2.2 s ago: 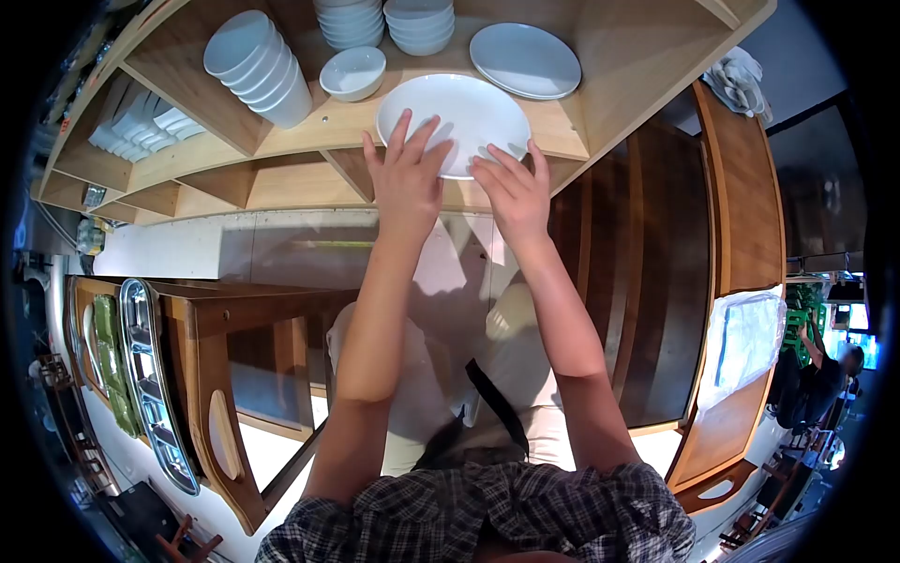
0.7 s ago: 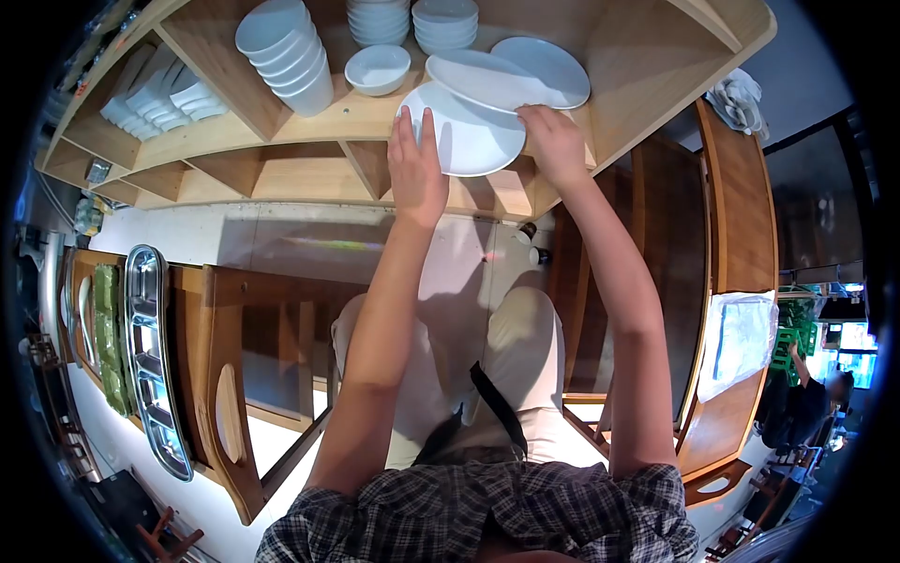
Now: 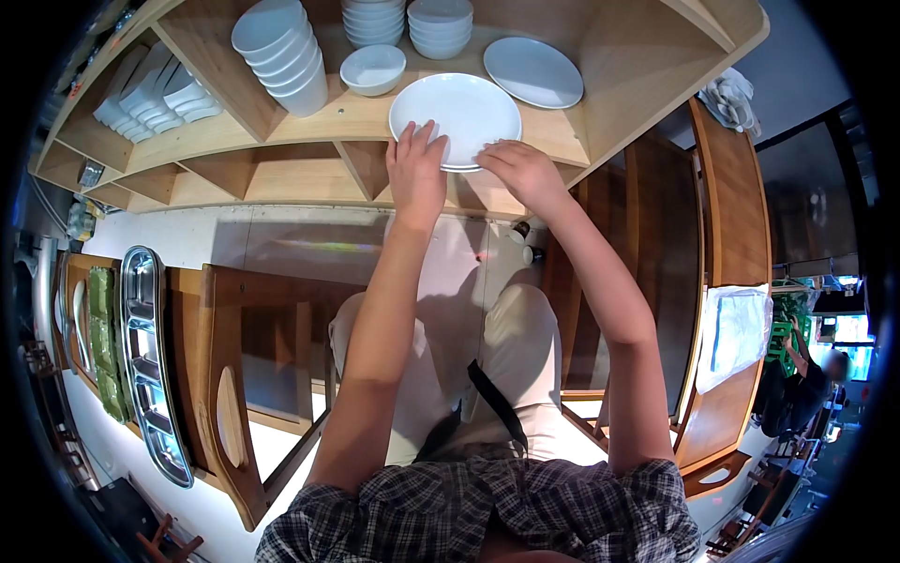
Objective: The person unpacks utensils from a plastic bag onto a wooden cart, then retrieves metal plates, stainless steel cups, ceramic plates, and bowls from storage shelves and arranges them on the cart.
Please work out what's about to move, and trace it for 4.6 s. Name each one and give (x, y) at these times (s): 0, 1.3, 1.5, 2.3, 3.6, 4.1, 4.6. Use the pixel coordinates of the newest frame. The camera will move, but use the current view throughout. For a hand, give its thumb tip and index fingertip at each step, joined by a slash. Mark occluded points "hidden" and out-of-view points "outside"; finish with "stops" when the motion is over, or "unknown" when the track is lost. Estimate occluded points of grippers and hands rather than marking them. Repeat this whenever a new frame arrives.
large white ceramic plate: (456, 135) (458, 132) (461, 150) (448, 127) (408, 342) (407, 471) (300, 503)
smaller white ceramic plate: (456, 120) (460, 119) (466, 109) (535, 71) stops
left hand: (430, 168)/(441, 136) (427, 157)/(417, 125) (428, 150)/(410, 114) (433, 169)/(436, 153) (382, 424)/(383, 404) (368, 512)/(377, 506) (276, 528)/(277, 528)
right hand: (495, 172)/(485, 158) (488, 169)/(478, 158) (505, 144)/(500, 136) (544, 111)/(543, 101) (471, 424)/(459, 392) (437, 520)/(417, 526) (324, 544)/(309, 543)

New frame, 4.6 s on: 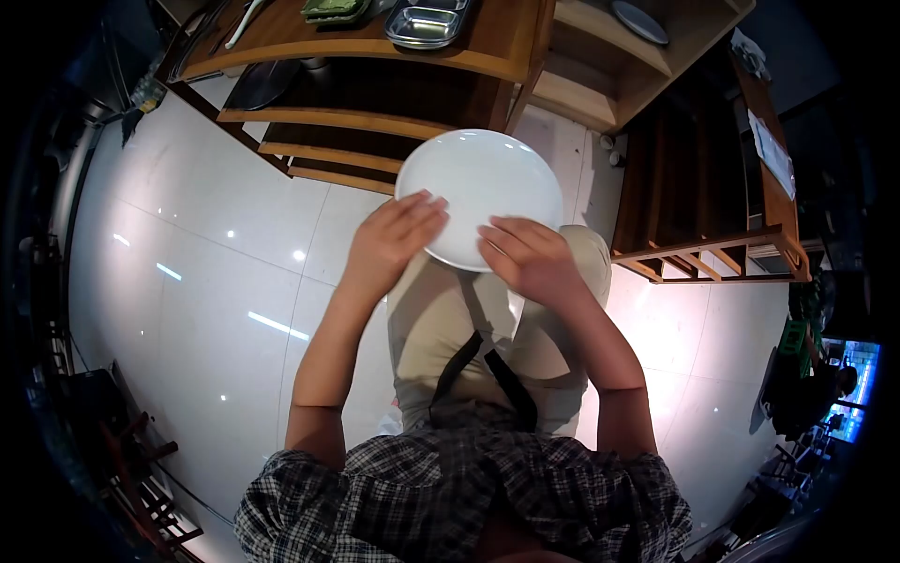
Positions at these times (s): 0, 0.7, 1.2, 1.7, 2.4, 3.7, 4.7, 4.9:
large white ceramic plate: (478, 197) (429, 101) (432, 92) (437, 118) stops
small white bowl: outside outside outside outside outside outside (569, 0) outside
left hand: (423, 234)/(441, 216) (416, 141)/(418, 126) (434, 134)/(424, 115) (453, 159)/(460, 142) (593, 132)/(600, 110) (556, 1)/outside (573, 19)/(572, 12) (579, 19)/(577, 14)
right hand: (497, 252)/(484, 240) (478, 194)/(462, 165) (488, 193)/(479, 162) (529, 177)/(534, 179) (608, 105)/(607, 105) (610, 26)/(607, 17) outside outside

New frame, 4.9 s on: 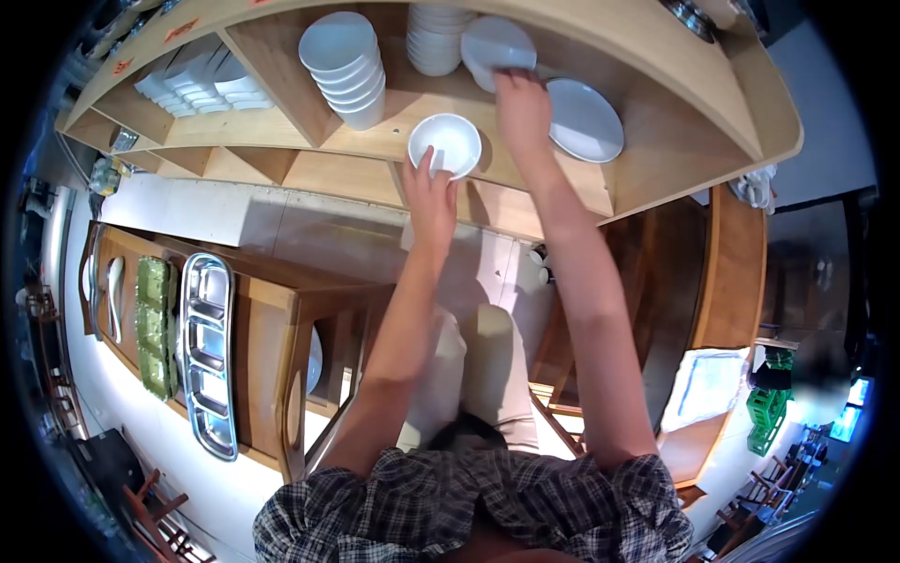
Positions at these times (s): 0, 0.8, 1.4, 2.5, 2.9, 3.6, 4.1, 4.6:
small white bowl: (444, 146) hidden hidden hidden hidden hidden (131, 438) (158, 408)
small white bowl: (498, 49) hidden hidden hidden hidden (106, 498) (156, 426) (185, 387)

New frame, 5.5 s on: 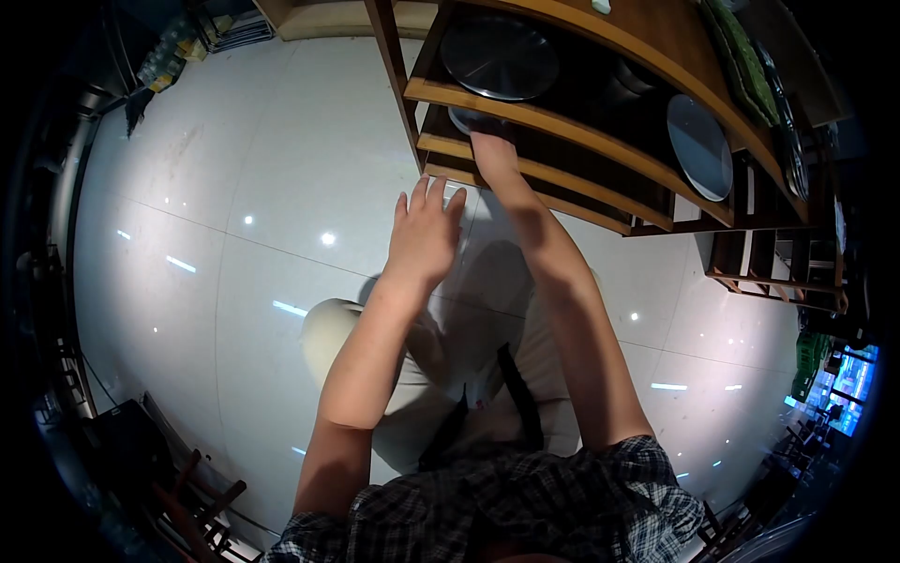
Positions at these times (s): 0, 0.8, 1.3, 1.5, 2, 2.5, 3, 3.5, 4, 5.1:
wooden serving cart: (605, 91) (605, 91) (605, 91) (605, 91) (605, 91) (611, 75) (662, 69) (668, 66) (686, 44) (686, 44)
left hand: (454, 231)/(459, 192) (483, 253)/(499, 225) unknown
right hand: (477, 133)/(472, 121) (487, 300)/(489, 271) (804, 446)/(831, 391) unknown

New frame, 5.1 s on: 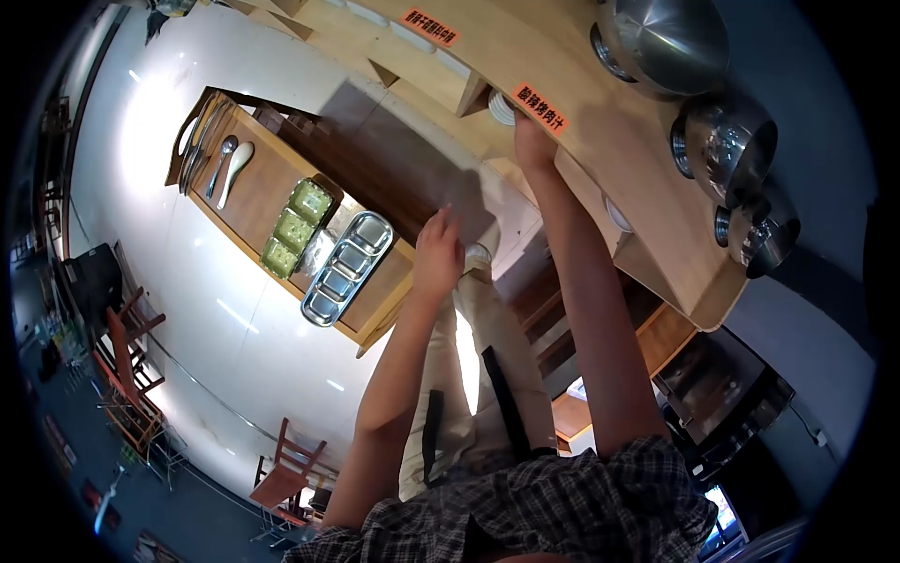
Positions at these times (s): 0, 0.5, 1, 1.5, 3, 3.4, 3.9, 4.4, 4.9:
tall white cup: (508, 106) (525, 130) (468, 193) (415, 199) (399, 283) (350, 333) (301, 334) (203, 276) (232, 239)
tall white cup: hidden (501, 105) (501, 105) (500, 107) (524, 369) (476, 408) (402, 429) (227, 416) (192, 383)
left hand: (453, 244)/(461, 216) (449, 234)/(456, 192) (451, 229)/(446, 223) (416, 239)/(407, 226) (399, 327)/(385, 315) (365, 367)/(349, 359) (320, 365)/(303, 360) (210, 302)/(200, 294) (224, 259)/(223, 249)
right hand: (517, 100)/(529, 91) (520, 167)/(518, 152) (476, 240)/(468, 229) (511, 124)/(519, 106) (521, 360)/(524, 348) (493, 385)/(494, 373) (437, 403)/(435, 388) (281, 403)/(280, 391) (243, 376)/(241, 366)

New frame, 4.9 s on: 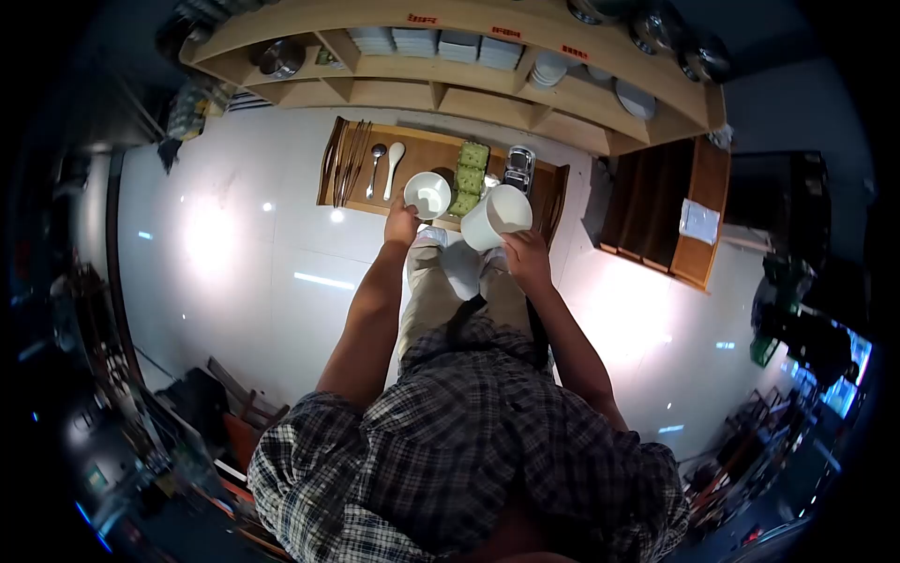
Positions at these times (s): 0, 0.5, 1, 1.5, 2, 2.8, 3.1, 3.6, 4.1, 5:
tall white cup: (426, 196) (404, 191) (414, 198) (408, 196) (402, 239) (431, 329) (422, 286) (426, 250) stops
tall white cup: (496, 218) (415, 185) (402, 189) (404, 189) (395, 233) (432, 335) (423, 287) (433, 250) (432, 256) (434, 258)
left hand: (417, 220)/(415, 211) (385, 207)/(394, 192) (397, 207)/(392, 195) (397, 203)/(395, 189) (386, 243)/(386, 229) (428, 348)/(415, 313) (423, 304)/(410, 273) (429, 262)/(423, 236) (433, 270)/(425, 242) (436, 264)/(424, 244)
right hand: (505, 243)/(503, 233) (422, 222)/(419, 214) (417, 224)/(413, 214) (407, 209)/(428, 184) (392, 268)/(436, 222) (429, 350)/(436, 347) (423, 303)/(428, 298) (433, 258)/(437, 253) stops

